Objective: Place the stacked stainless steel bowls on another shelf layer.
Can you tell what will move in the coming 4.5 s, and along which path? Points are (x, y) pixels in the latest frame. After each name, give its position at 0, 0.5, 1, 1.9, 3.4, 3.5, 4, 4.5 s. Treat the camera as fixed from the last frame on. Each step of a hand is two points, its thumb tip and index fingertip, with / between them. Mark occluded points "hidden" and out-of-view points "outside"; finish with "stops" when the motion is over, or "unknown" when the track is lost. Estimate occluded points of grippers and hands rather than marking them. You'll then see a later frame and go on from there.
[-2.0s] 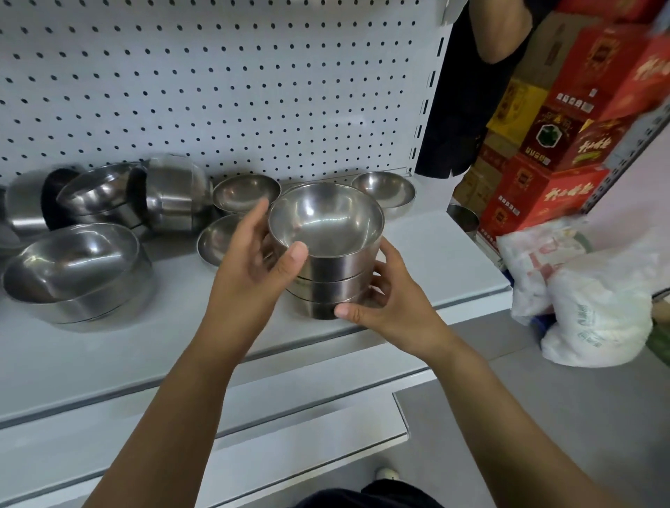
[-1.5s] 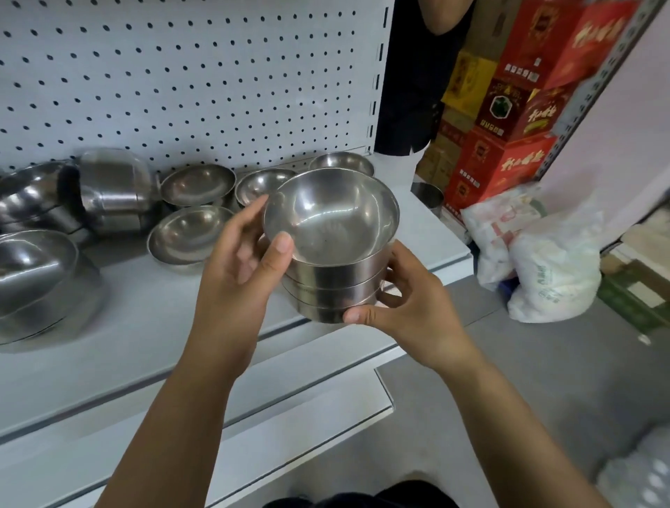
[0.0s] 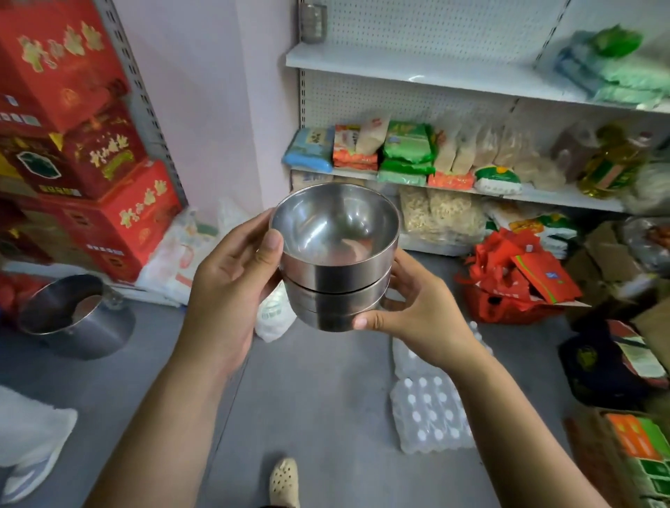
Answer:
stack of three deep steel bowls: (335, 256) (359, 161) (453, 92) (446, 27) (451, 38) (450, 37) (446, 32) (444, 32)
left hand: (284, 236)/(281, 213) (323, 125)/(328, 122) (435, 61)/(434, 62) (438, 3)/(436, 3) (448, 34)/(442, 29) (446, 33)/(443, 27) (436, 34)/(437, 22) (427, 41)/(435, 18)
right hand: (351, 322)/(369, 242) (362, 210)/(387, 167) (451, 128)/(471, 99) (441, 57)/(455, 40) (442, 60)/(455, 46) (441, 59)/(455, 46) (439, 47)/(451, 42) (436, 49)/(449, 44)

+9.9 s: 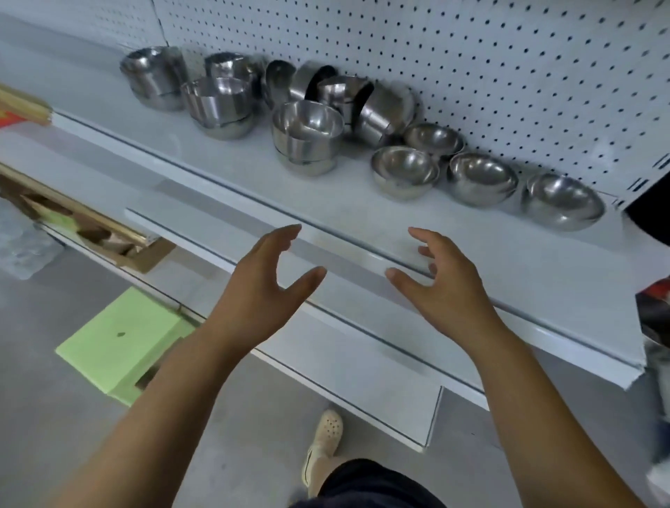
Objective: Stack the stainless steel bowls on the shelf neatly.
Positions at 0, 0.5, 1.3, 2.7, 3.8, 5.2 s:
small shallow steel bowl: (404, 171) (404, 171) (402, 169) (405, 188) (405, 189) (378, 188)
small shallow steel bowl: (482, 179) (482, 179) (488, 163) (414, 161) (412, 166) (381, 178)
small shallow steel bowl: (562, 201) (562, 201) (562, 201) (562, 201) (469, 150) (385, 155)
left hand: (322, 268)/(299, 222) (398, 202)/(380, 162) (392, 190)/(382, 166) (429, 186)/(383, 142) (422, 196)/(397, 148) (389, 190)/(362, 140)
right hand: (390, 269)/(409, 230) (448, 210)/(481, 185) (481, 185)/(495, 182) (500, 198)/(523, 187) (457, 163)/(517, 146) (446, 152)/(458, 141)

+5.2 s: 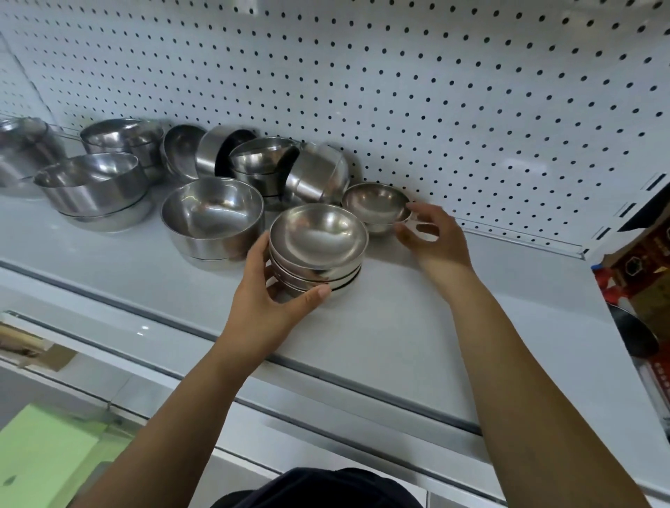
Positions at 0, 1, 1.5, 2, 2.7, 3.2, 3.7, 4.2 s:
small shallow steel bowl: (316, 285) (317, 282) (317, 284) (322, 286) (335, 286) (336, 286) (332, 286) (326, 288)
small shallow steel bowl: (317, 274) (317, 273) (317, 274) (322, 277) (334, 277) (334, 276) (331, 277) (325, 278)
small shallow steel bowl: (318, 242) (318, 240) (315, 257) (322, 265) (336, 266) (336, 265) (332, 267) (327, 268)
small shallow steel bowl: (376, 204) (425, 177) (329, 207) (322, 226) (332, 227) (335, 228) (333, 252) (328, 255)
small shallow steel bowl: hidden (361, 187) (361, 187) (361, 187) (367, 190) (394, 156) (336, 202) (330, 213)
left hand: (328, 294)/(285, 228) (322, 282)/(285, 225) (322, 281)/(281, 227) (327, 280)/(281, 230) (336, 283)/(288, 231) stops
right hand: (394, 224)/(405, 208) (437, 219)/(450, 211) (369, 236)/(378, 213) (381, 226)/(390, 201) (378, 212)/(383, 202) (413, 183)/(425, 170) (370, 226)/(373, 199) (367, 235)/(369, 210)

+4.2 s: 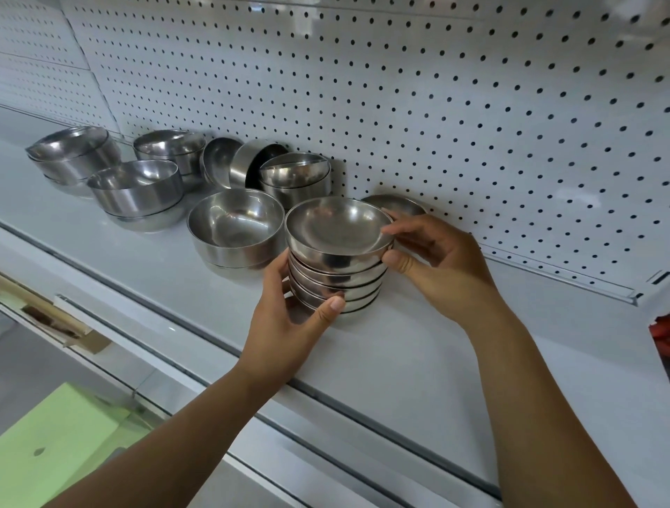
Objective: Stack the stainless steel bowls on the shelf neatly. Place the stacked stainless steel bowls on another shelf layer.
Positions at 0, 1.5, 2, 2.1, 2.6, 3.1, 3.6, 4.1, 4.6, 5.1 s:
small shallow steel bowl: (335, 307) (318, 301) (332, 380) (357, 427) outside hidden hidden hidden hidden hidden
small shallow steel bowl: (335, 296) (317, 289) (332, 371) (359, 421) hidden hidden hidden hidden hidden hidden
small shallow steel bowl: (336, 287) (317, 277) (333, 361) (362, 415) hidden hidden hidden hidden hidden hidden
small shallow steel bowl: (337, 274) (318, 265) (340, 349) (372, 405) hidden hidden hidden hidden hidden hidden
small shallow steel bowl: (339, 233) (316, 222) (349, 301) (396, 365) hidden hidden hidden hidden hidden hidden
left hand: (341, 302)/(299, 250) (309, 255)/(311, 227) (312, 347)/(330, 304) (339, 412)/(361, 347) unknown
right hand: (381, 257)/(384, 232) (312, 317)/(381, 255) (328, 400)/(447, 361) (354, 457)/(494, 431) unknown

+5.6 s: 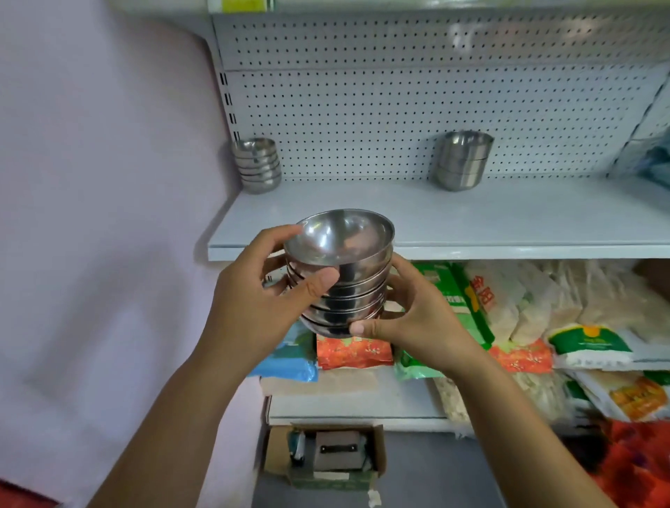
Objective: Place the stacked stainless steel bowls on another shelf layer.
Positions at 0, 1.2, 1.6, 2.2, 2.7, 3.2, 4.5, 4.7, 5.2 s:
small shallow steel bowl: (338, 329) (335, 221) (320, 211) (310, 186) (309, 186) (309, 186) (309, 186) (309, 186) hidden
small shallow steel bowl: (338, 317) (335, 212) (319, 203) (309, 179) (309, 178) (309, 178) (309, 178) (309, 178) hidden
small shallow steel bowl: (338, 304) (334, 203) (319, 194) (308, 172) (309, 170) (309, 170) (309, 170) (309, 170) hidden
small shallow steel bowl: (339, 289) (334, 195) (319, 186) (307, 165) (308, 163) (308, 163) (308, 163) (308, 163) hidden
small shallow steel bowl: (339, 245) (330, 175) (317, 169) (307, 151) (307, 149) (307, 149) (307, 149) (307, 149) hidden
left hand: (333, 278)/(311, 231) (322, 185)/(313, 181) (290, 193)/(275, 184) (268, 213)/(262, 219) (267, 212)/(259, 215) (293, 208)/(278, 202) (320, 213)/(300, 210) (327, 249)/(305, 243) (342, 484)/outside
right hand: (353, 331)/(365, 257) (340, 220)/(346, 184) (318, 208)/(334, 179) (301, 185)/(322, 167) (302, 184)/(329, 167) (329, 202)/(331, 185) (345, 200)/(340, 184) (349, 230)/(336, 210) (344, 408)/(302, 395)

